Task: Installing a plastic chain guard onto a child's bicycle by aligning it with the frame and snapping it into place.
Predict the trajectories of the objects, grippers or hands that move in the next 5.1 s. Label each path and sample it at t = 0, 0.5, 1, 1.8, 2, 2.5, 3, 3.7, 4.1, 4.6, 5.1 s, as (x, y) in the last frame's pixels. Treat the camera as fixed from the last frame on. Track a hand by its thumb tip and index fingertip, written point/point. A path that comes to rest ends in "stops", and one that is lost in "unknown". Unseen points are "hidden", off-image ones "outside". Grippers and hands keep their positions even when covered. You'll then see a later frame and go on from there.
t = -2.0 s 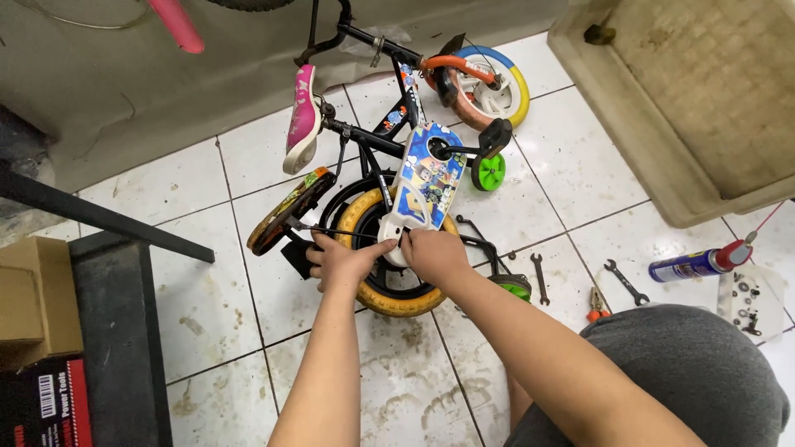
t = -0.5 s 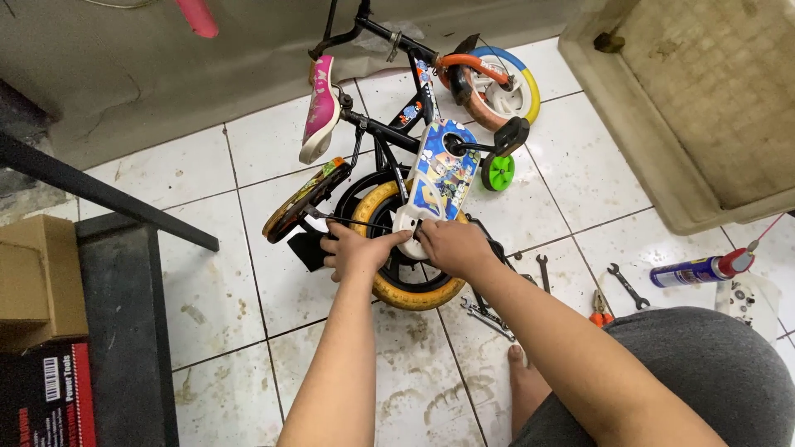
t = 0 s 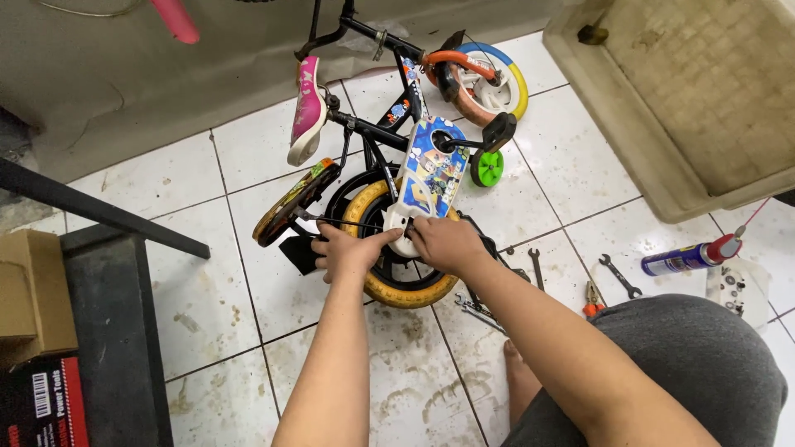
large black open-end wrench: hidden hidden hidden hidden hidden (467, 283) (459, 261) (460, 264) (467, 241) (427, 257) (423, 257)
left hand: (395, 224)/(321, 227) (396, 226)/(320, 227) (396, 225)/(322, 227) (396, 224)/(322, 227) (396, 225)/(321, 226) (390, 225)/(315, 229) (391, 226)/(311, 230) (389, 229)/(311, 232) (386, 231)/(311, 232) stops
right hand: (415, 233)/(427, 236) (413, 232)/(425, 238) (412, 230)/(425, 245) (414, 233)/(428, 234) (417, 234)/(426, 236) (470, 226)/(474, 237) (454, 281)/(455, 270) (459, 282)/(464, 276) (466, 244)/(469, 242) (428, 259)/(429, 247) (422, 262)/(422, 246)

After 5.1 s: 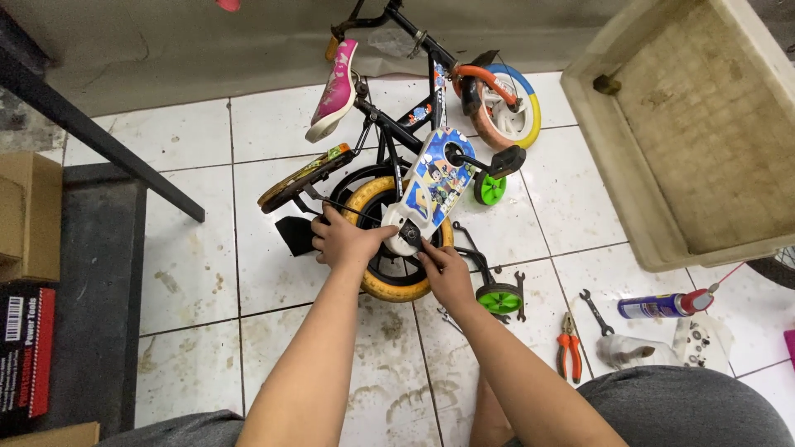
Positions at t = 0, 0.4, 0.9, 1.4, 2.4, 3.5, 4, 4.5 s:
large black open-end wrench: (426, 251) (417, 252) (397, 254) (427, 248) (392, 256) (390, 241) (372, 244) (378, 239)
right hand: (421, 258)/(422, 243) (410, 255)/(419, 243) (385, 254)/(413, 248) (437, 249)/(438, 248) (390, 254)/(397, 257) (369, 250)/(385, 272) (383, 252)/(393, 231) (384, 256)/(381, 226)

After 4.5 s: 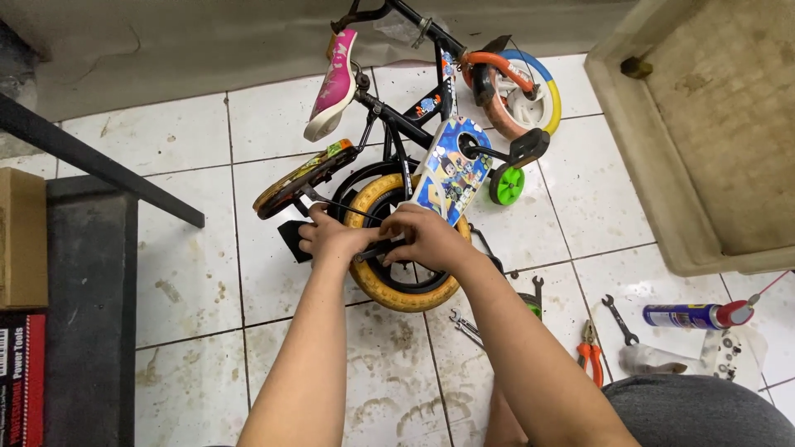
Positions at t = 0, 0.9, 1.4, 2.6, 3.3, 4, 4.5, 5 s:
large black open-end wrench: (379, 248) (383, 210) (395, 194) (432, 200) (442, 220) (430, 252) (401, 248) (392, 250)
left hand: (384, 228)/(323, 211) (399, 232)/(322, 206) (403, 230)/(322, 208) (404, 235)/(328, 213) (400, 229)/(323, 205) (396, 227)/(321, 204) stops
right hand: (387, 262)/(383, 231) (389, 223)/(392, 208) (394, 205)/(391, 161) (427, 190)/(439, 183) (457, 199)/(470, 188) (433, 272)/(438, 288) (389, 257)/(391, 270) (376, 269)/(378, 247)

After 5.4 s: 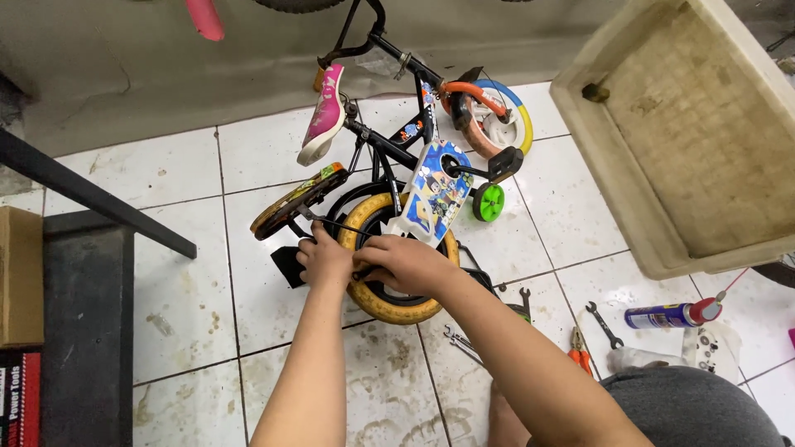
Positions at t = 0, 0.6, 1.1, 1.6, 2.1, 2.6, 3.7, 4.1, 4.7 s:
large black open-end wrench: (364, 269) (376, 206) (384, 201) (414, 224) (427, 234) (430, 256) (403, 271) (405, 271) (406, 262)
left hand: (361, 251)/(313, 225) (386, 234)/(314, 222) (394, 240)/(318, 216) (393, 244)/(322, 224) (391, 246)/(320, 217) (390, 241)/(324, 224) stops
right hand: (365, 277)/(360, 264) (369, 216)/(368, 199) (374, 204)/(378, 191) (409, 197)/(420, 191) (439, 213)/(448, 208) (446, 254)/(444, 269) (395, 279)/(387, 282) (396, 281)/(390, 294) (407, 263)/(395, 267)

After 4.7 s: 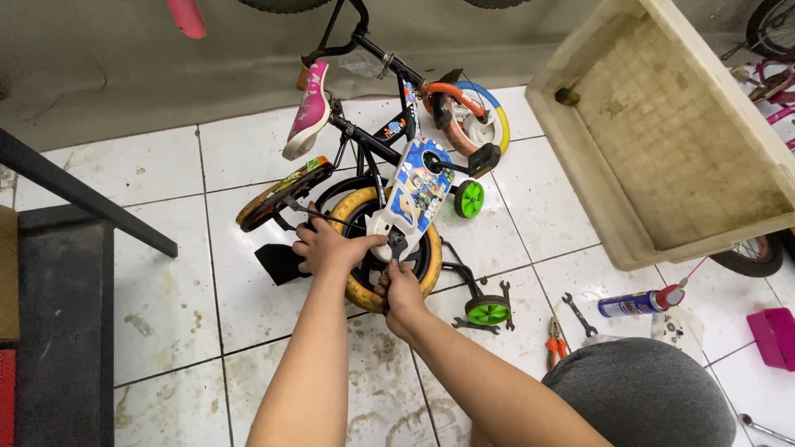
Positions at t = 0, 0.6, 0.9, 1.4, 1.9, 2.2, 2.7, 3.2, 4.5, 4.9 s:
large black open-end wrench: (395, 258) (398, 269) (410, 252) (408, 248) (388, 258) (389, 258) (394, 258) stops
right hand: (396, 259)/(384, 264) (402, 267)/(392, 284) (409, 252)/(406, 265) (410, 242)/(410, 257) (384, 260)/(376, 267) (391, 262)/(381, 268) (398, 261)/(391, 274) (395, 261)/(389, 274) (397, 252)/(394, 264) (396, 261)/(392, 270)

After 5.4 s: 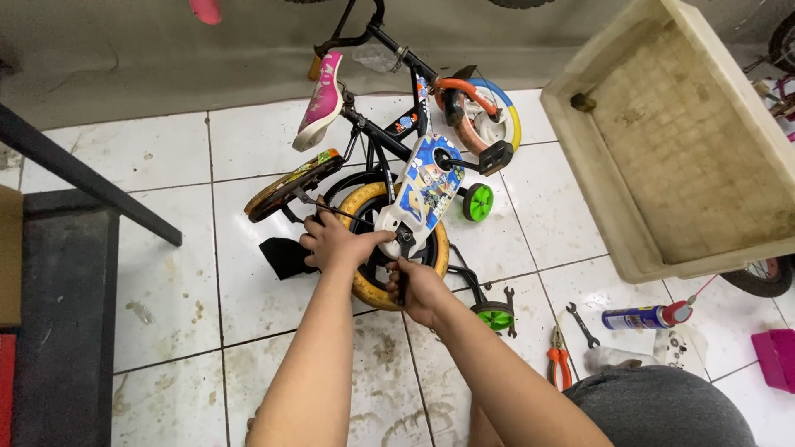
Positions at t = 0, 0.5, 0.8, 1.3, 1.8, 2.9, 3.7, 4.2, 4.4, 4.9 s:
large black open-end wrench: (404, 261) (407, 262) (408, 254) (413, 256) (441, 204) (425, 245) (395, 265) (392, 262) (390, 261) (382, 263)
right hand: (403, 257)/(392, 265) (402, 272)/(409, 278) (402, 258)/(406, 266) (406, 260)/(404, 276) (442, 207)/(440, 208) (420, 249)/(422, 245) (403, 250)/(393, 259) (401, 245)/(392, 251) (394, 244)/(402, 257) (386, 270)/(400, 266)

